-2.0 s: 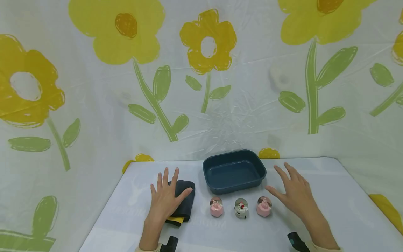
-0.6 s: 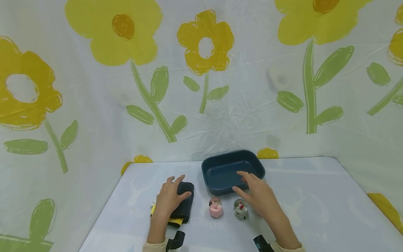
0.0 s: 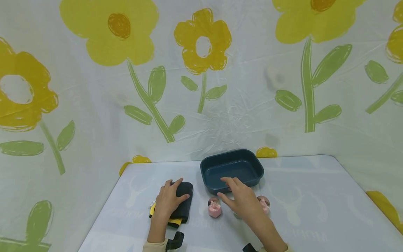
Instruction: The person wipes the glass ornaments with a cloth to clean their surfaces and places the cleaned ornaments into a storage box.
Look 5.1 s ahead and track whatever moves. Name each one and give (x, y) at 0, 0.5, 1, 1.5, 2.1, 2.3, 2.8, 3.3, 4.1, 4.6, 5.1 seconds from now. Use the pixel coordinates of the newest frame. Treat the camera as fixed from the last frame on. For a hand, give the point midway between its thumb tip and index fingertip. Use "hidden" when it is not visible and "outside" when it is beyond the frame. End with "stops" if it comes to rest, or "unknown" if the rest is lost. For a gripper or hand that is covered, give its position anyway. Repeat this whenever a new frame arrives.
dark gray and yellow cloth: (176, 204) (176, 204) (176, 204) (176, 204) (176, 204) (176, 204) (177, 202) (178, 199) (182, 188) (188, 181) (193, 179)
glass snow globe with pink base: (215, 207) (215, 207) (215, 207) (213, 207) (213, 207) (212, 207) (211, 204) (216, 193) (232, 173) (235, 166) (233, 165)
left hand: (184, 189) (184, 191) (184, 192) (186, 193) (186, 193) (186, 192) (183, 190) (180, 186) (184, 173) (189, 164) (194, 163)
right hand: (218, 189) (207, 202) (206, 208) (208, 208) (208, 209) (208, 208) (208, 203) (212, 194) (229, 172) (236, 170) (235, 169)

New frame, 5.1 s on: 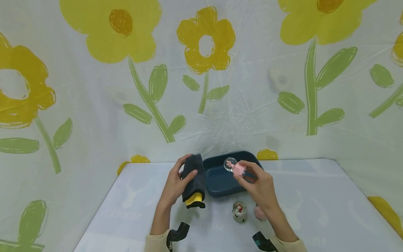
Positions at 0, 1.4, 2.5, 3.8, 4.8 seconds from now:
dark gray and yellow cloth: (194, 181) (207, 186) (211, 190) stops
glass snow globe with pink base: (234, 167) (226, 175) stops
left hand: (194, 164) (206, 166) (212, 171) (210, 169) (209, 168)
right hand: (237, 171) (230, 179) (232, 178) (229, 181) (229, 182)

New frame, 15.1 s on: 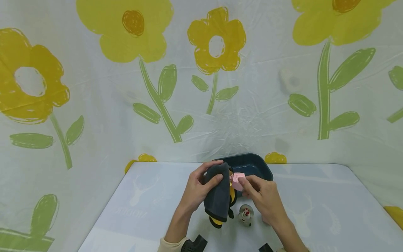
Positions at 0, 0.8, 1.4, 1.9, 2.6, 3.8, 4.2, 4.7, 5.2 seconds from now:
glass snow globe with pink base: (236, 181) (233, 180) (233, 180) (233, 178) (237, 181) (233, 180) (238, 176) (243, 174) (245, 175)
right hand: (239, 182) (236, 184) (236, 184) (236, 182) (239, 182) (233, 182) (239, 176) (243, 173) (244, 173)

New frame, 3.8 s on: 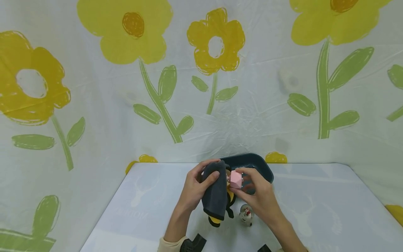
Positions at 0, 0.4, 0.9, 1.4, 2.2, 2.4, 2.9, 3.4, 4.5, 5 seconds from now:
glass snow globe with pink base: (234, 179) (238, 175) (243, 174) (245, 175) (250, 175) (250, 175) (251, 174) (253, 168) (239, 173) (235, 178)
right hand: (233, 182) (239, 176) (243, 172) (244, 173) (247, 173) (247, 173) (248, 175) (251, 170) (242, 174) (236, 178)

